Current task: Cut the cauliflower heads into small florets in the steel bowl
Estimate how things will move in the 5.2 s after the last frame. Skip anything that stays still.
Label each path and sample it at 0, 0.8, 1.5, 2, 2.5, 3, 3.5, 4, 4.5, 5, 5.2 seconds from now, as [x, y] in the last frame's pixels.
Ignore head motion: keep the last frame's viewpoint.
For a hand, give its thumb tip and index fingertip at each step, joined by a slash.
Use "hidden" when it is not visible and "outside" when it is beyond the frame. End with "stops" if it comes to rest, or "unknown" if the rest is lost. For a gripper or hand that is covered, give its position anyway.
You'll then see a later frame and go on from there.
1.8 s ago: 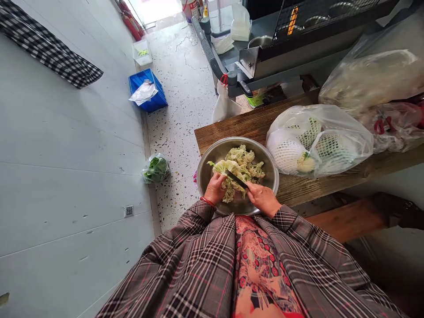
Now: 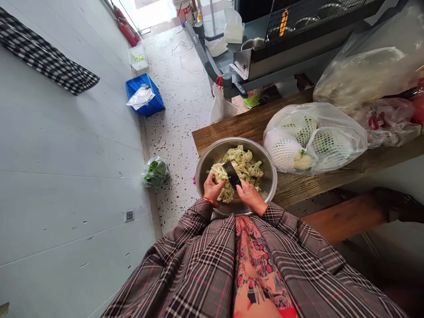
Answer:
cleaver with wooden handle: [233, 177] [243, 173] [243, 171] [237, 181] [238, 184] [235, 179] [234, 179] [235, 178] [243, 169] [244, 177] [239, 183]
right hand: [238, 188]/[237, 187] [246, 182]/[244, 185] [248, 183]/[248, 183] [244, 191]/[243, 191] [245, 196]/[244, 195] [241, 190]/[239, 190] [240, 190]/[238, 190] [240, 190]/[237, 190] [247, 181]/[244, 183] [249, 189]/[246, 186] [245, 190]/[241, 184]

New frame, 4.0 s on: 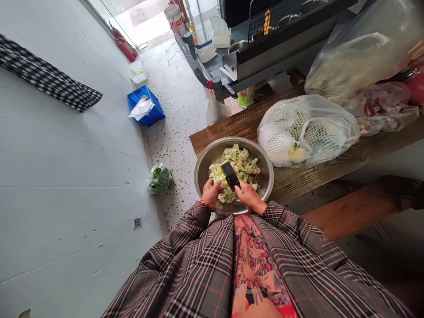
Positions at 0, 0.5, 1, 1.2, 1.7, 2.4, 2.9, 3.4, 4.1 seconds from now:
cleaver with wooden handle: [231, 177] [237, 167] [238, 174] [234, 181] [227, 182] [237, 178] [241, 175] [233, 188] [250, 175]
partly cut cauliflower chunk: [219, 174] [221, 171] [220, 168] [224, 169] [221, 174] [223, 179] [221, 174] [226, 179] [221, 188]
left hand: [223, 180]/[219, 182] [217, 175]/[220, 178] [214, 176]/[222, 176] [217, 178]/[225, 180] [218, 183]/[225, 186] [219, 184]/[223, 186] [221, 186]/[219, 181] [224, 192]/[222, 185] [220, 193]/[219, 181]
right hand: [236, 187]/[234, 188] [241, 178]/[240, 180] [243, 186]/[241, 183] [240, 187]/[236, 181] [238, 188]/[234, 183] [242, 188]/[239, 184] [245, 187]/[243, 183] [237, 193]/[232, 187] [251, 186]/[252, 187]

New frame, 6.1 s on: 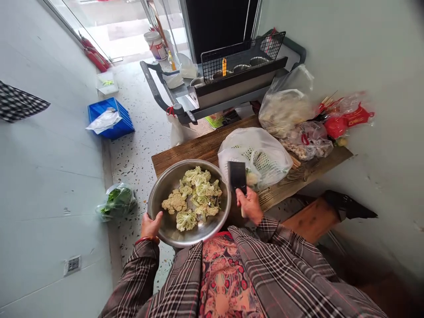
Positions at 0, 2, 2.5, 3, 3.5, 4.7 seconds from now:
cleaver with wooden handle: [238, 178] [279, 160] [301, 166] [272, 153] [277, 161] [287, 148]
whole cauliflower head with green leaves: [240, 172] [240, 172] [240, 172] [238, 170] [239, 172] [230, 169]
translucent plastic bag of cauliflowers: [255, 159] [255, 162] [252, 162] [253, 161] [252, 163] [263, 165]
left hand: [161, 212]/[153, 209] [245, 182]/[250, 164] [246, 179]/[253, 164] [255, 175]/[256, 175] [247, 177]/[253, 171] [222, 162]/[215, 150]
right hand: [237, 190]/[237, 195] [271, 171]/[264, 171] [293, 176]/[288, 180] [267, 163]/[262, 166] [273, 170]/[270, 176] [274, 163]/[265, 163]

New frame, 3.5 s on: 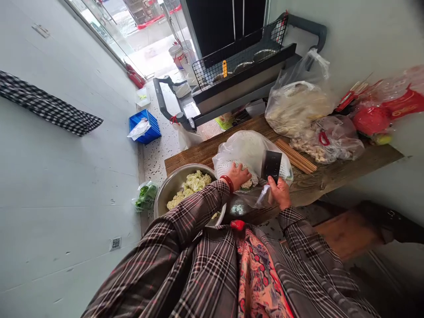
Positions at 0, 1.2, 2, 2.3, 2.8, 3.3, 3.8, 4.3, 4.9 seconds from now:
cleaver with wooden handle: [271, 168] [267, 157] [217, 194] [197, 205] [193, 225] [186, 226] [204, 189] [239, 178] [243, 189]
whole cauliflower head with green leaves: [237, 177] [213, 178] [192, 214] [188, 219] [186, 222] [181, 226] [189, 224] [188, 223] [178, 224]
white foam net sleeve: [227, 171] [218, 176] [198, 212] [195, 219] [195, 214] [190, 214] [198, 218] [197, 216] [189, 221]
translucent plastic bag of cauliflowers: [252, 167] [265, 168] stops
left hand: [242, 184]/[249, 178] [191, 175]/[189, 162] [173, 206]/[169, 202] [184, 240]/[175, 227] [186, 245]/[185, 244] [191, 242]/[194, 247] [196, 253]/[192, 247] [199, 241]/[197, 243] [181, 228]/[179, 236]
right hand: [269, 177]/[268, 183] [257, 173]/[252, 171] [212, 206]/[215, 205] [199, 216]/[205, 221] [198, 234]/[200, 233] [199, 231]/[198, 231] [204, 201]/[211, 203] [245, 188]/[242, 179] [174, 213]/[167, 209]

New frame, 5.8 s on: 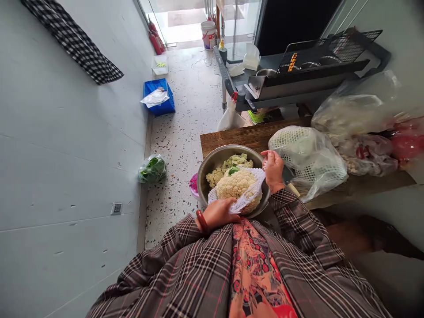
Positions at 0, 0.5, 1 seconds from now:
white foam net sleeve: [250, 192] [238, 188] [259, 179]
left hand: [239, 219]/[237, 207] [237, 199]/[236, 204] [207, 198]/[205, 199]
right hand: [270, 152]/[258, 155] [237, 185]/[229, 187] [278, 163]/[274, 167]

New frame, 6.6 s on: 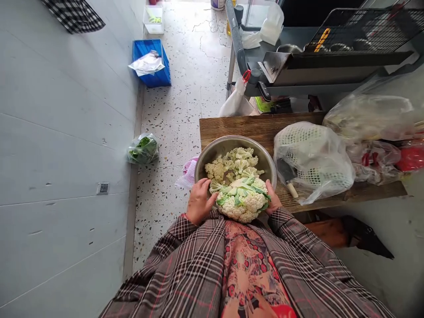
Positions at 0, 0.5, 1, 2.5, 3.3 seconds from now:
cleaver with wooden handle: [286, 174] [286, 174] [286, 174] [297, 170] [274, 185]
whole cauliflower head with green leaves: [243, 199] [257, 202] [245, 184] [252, 187] [246, 183]
left hand: [218, 192]/[214, 180] [249, 203]/[244, 190] [238, 187]/[232, 179] [252, 196]/[237, 184] [247, 181]/[231, 175]
right hand: [266, 179]/[253, 179] [280, 177]/[264, 177] unknown

